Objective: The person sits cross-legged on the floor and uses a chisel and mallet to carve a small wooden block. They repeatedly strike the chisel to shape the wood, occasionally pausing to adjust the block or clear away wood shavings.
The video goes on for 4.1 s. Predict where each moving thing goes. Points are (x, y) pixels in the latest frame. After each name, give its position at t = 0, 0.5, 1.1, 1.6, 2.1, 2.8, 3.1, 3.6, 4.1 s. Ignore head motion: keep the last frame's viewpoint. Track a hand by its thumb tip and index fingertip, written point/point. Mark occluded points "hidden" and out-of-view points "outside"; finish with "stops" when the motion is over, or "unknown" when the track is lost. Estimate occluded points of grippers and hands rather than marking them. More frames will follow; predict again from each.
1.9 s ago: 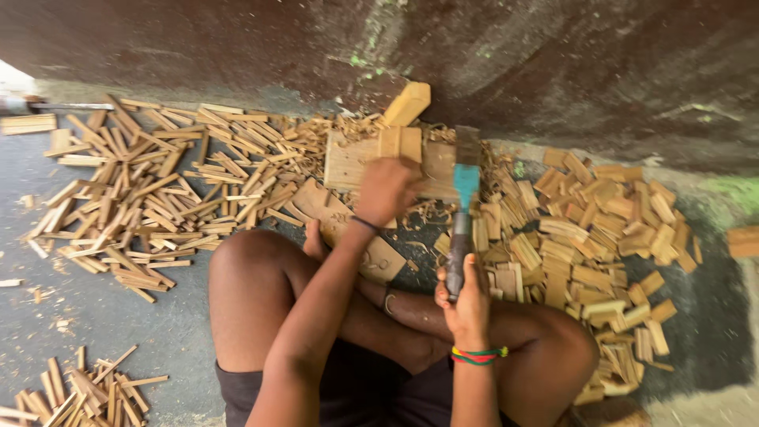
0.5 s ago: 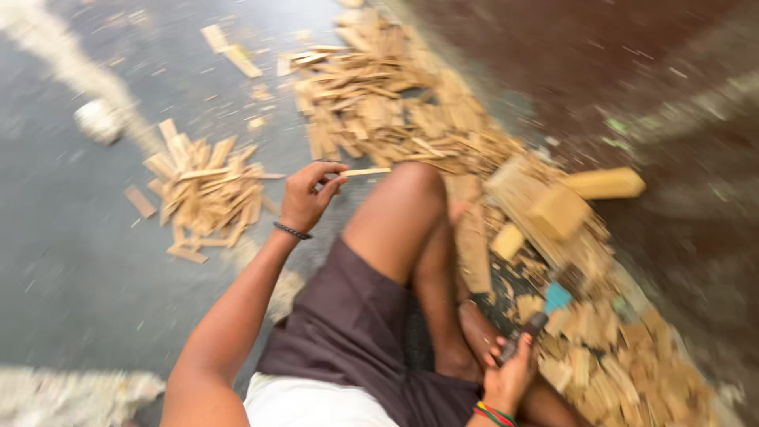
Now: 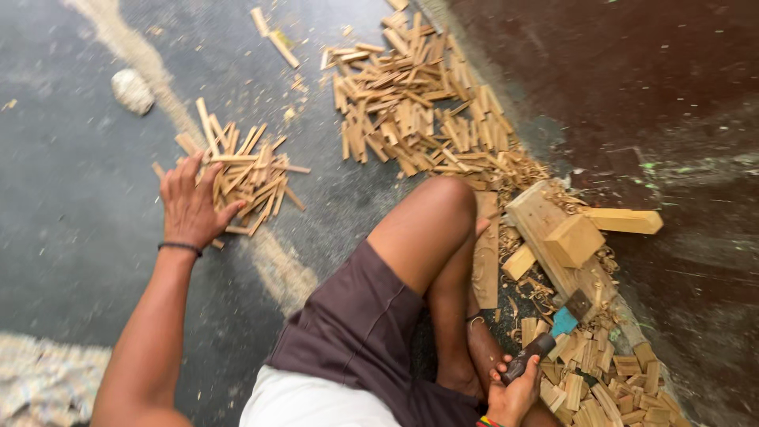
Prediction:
chisel with teal blade and dark handle: (550, 338) (545, 350) (544, 358) (537, 353) (520, 348) (510, 349) stops
thin wooden stick: hidden hidden hidden (420, 123) (533, 239) (532, 248) (543, 244) (542, 240) (557, 236)
left hand: (246, 202)/(220, 165) (346, 120)/(350, 112) (360, 104)/(351, 105) (411, 123)/(411, 118) (534, 218)/(539, 223) (546, 239)/(555, 249) (550, 228)/(545, 219) (539, 246)/(526, 235) (562, 245)/(541, 226)
right hand: (539, 356)/(533, 352) (528, 369)/(521, 367) (523, 378)/(516, 378) (514, 373)/(506, 374) (495, 369)/(487, 366) (480, 368)/(474, 366) (481, 361)/(477, 362) (482, 365)/(475, 363) (484, 368)/(479, 365)

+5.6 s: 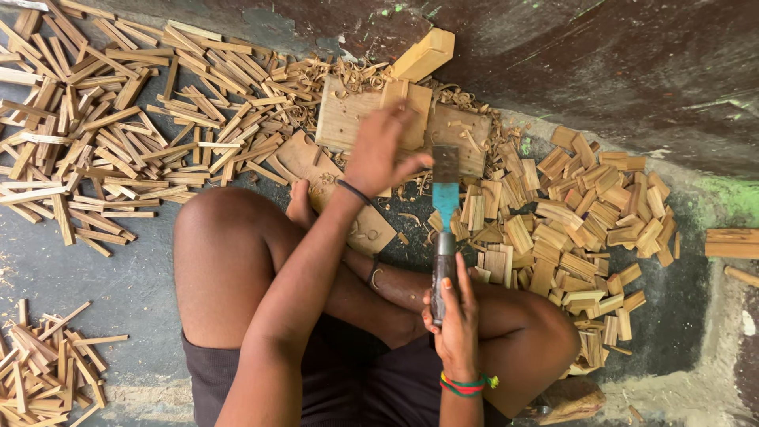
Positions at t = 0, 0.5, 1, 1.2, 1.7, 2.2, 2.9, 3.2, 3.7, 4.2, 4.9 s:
chisel with teal blade and dark handle: (446, 234) (427, 233) (425, 229) (426, 229) (412, 227) (427, 219) (410, 216) (409, 205) (409, 200) (400, 193) (400, 193)
left hand: (434, 158)/(414, 108) (465, 221)/(443, 216) (463, 216)/(444, 209) (466, 215)/(436, 210) (457, 215)/(436, 211) (468, 195)/(451, 198) (455, 198)/(432, 198) (452, 188)/(435, 189) (448, 183)/(439, 183) (438, 179)/(429, 177) (432, 178)/(434, 176)
right hand: (446, 279)/(457, 253) (440, 279)/(442, 250) (440, 275)/(441, 247) (441, 275)/(443, 249) (414, 275)/(421, 248) (439, 263)/(444, 237) (407, 258)/(420, 233) (403, 251)/(417, 223) (401, 244)/(415, 219) (391, 237)/(407, 213) (389, 234)/(410, 210)

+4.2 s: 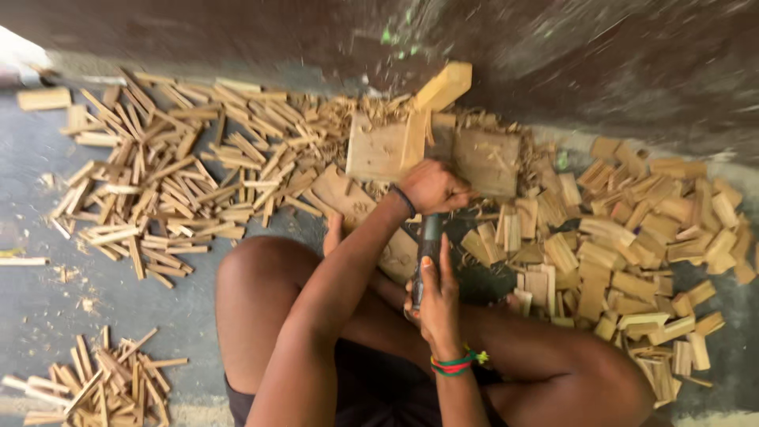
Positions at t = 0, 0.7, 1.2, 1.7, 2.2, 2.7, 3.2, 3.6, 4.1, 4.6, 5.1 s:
chisel with teal blade and dark handle: (433, 216) (433, 216) (431, 206) (485, 238) (461, 251) (455, 248) (457, 246) (453, 245) (453, 226) (449, 213) (492, 214)
left hand: (470, 200)/(462, 198) (465, 200)/(466, 197) (469, 185)/(455, 185) (536, 232)/(519, 225) (506, 238)/(496, 229) (501, 232)/(487, 226) (501, 225)/(487, 223) (499, 222)/(490, 220) (498, 204)/(474, 207) (493, 188)/(469, 197) (454, 179)/(449, 170)
right hand: (426, 260)/(441, 235) (424, 257)/(443, 233) (428, 246)/(440, 221) (490, 280)/(492, 252) (462, 295)/(472, 266) (460, 292)/(467, 262) (463, 293)/(473, 263) (453, 293)/(467, 261) (451, 276)/(469, 247) (442, 257)/(460, 231) (492, 262)/(500, 236)

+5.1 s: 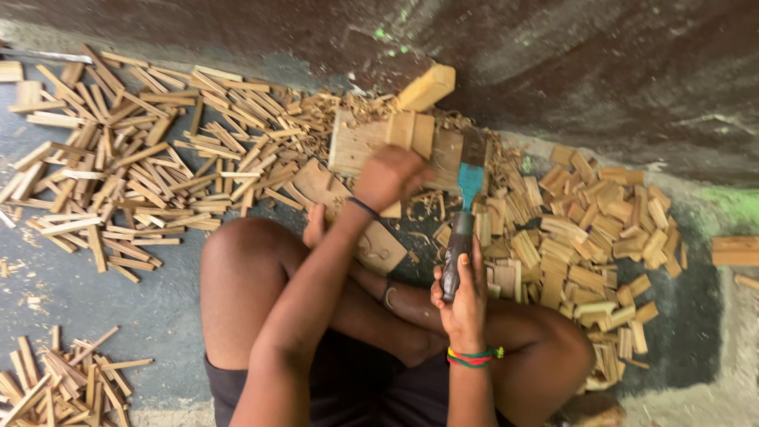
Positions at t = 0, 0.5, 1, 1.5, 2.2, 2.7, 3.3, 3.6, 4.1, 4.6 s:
chisel with teal blade and dark handle: (465, 212) (440, 240) (438, 240) (444, 245) (434, 244) (422, 246) (407, 245) (408, 233) (410, 208) (467, 209)
left hand: (430, 178)/(426, 169) (407, 158)/(404, 135) (405, 155)/(399, 135) (412, 164)/(395, 120) (462, 220)/(451, 188) (465, 228)/(445, 220) (449, 222)/(432, 220) (450, 208)/(430, 209) (441, 190)/(441, 187) (410, 165)/(401, 142)
right hand: (465, 257)/(471, 233) (434, 281)/(447, 259) (435, 281)/(446, 258) (443, 288)/(452, 266) (437, 294)/(444, 267) (429, 293)/(433, 266) (410, 293)/(417, 266) (410, 277)/(416, 252) (409, 243)/(417, 221) (468, 249)/(459, 237)

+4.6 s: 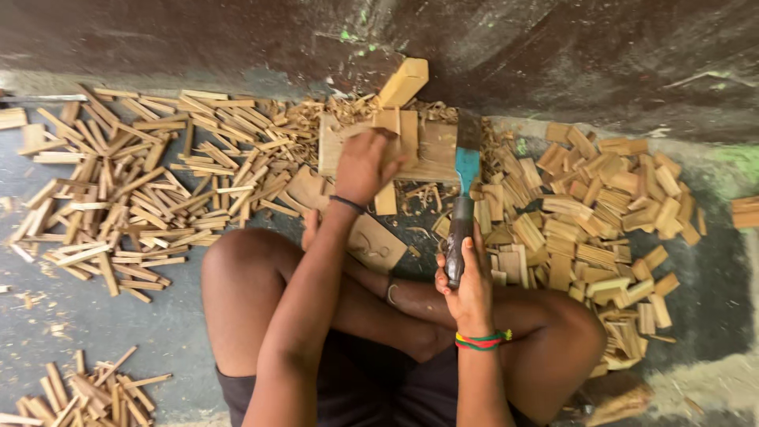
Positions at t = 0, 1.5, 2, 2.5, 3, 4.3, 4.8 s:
chisel with teal blade and dark handle: (464, 198) (455, 241) (451, 238) (436, 238) (431, 235) (414, 228) (410, 222)
left hand: (401, 161)/(390, 140) (393, 150)/(394, 134) (398, 154)/(389, 117) (468, 220)/(461, 190) (462, 216)/(444, 210) (446, 203)/(421, 204) (446, 197)/(420, 198)
right hand: (468, 238)/(459, 227) (459, 283)/(465, 259) (456, 284)/(462, 258) (451, 286)/(451, 258) (449, 280)/(446, 254) (418, 273)/(427, 246) (409, 265)/(421, 238)

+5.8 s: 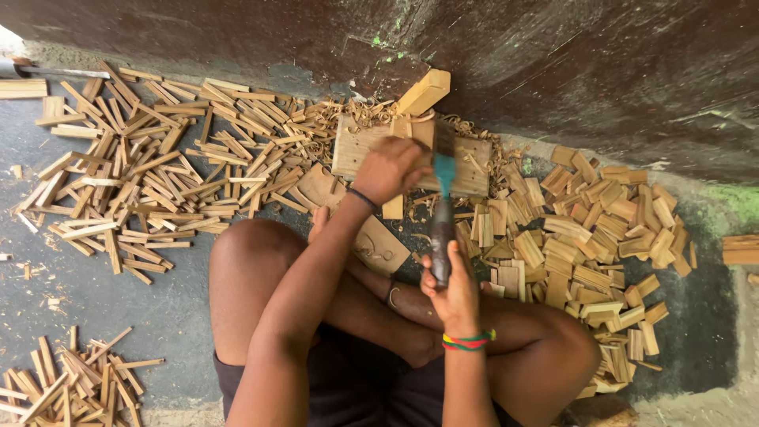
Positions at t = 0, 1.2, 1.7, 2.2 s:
chisel with teal blade and dark handle: (445, 200) (463, 244) (435, 246) (422, 244)
left hand: (427, 172)/(417, 156) (403, 160)/(393, 135) (468, 244)/(465, 211) (455, 235)/(435, 224)
right hand: (455, 240)/(443, 227) (453, 293)/(466, 264) (447, 290)/(447, 263) (435, 289)/(435, 263)

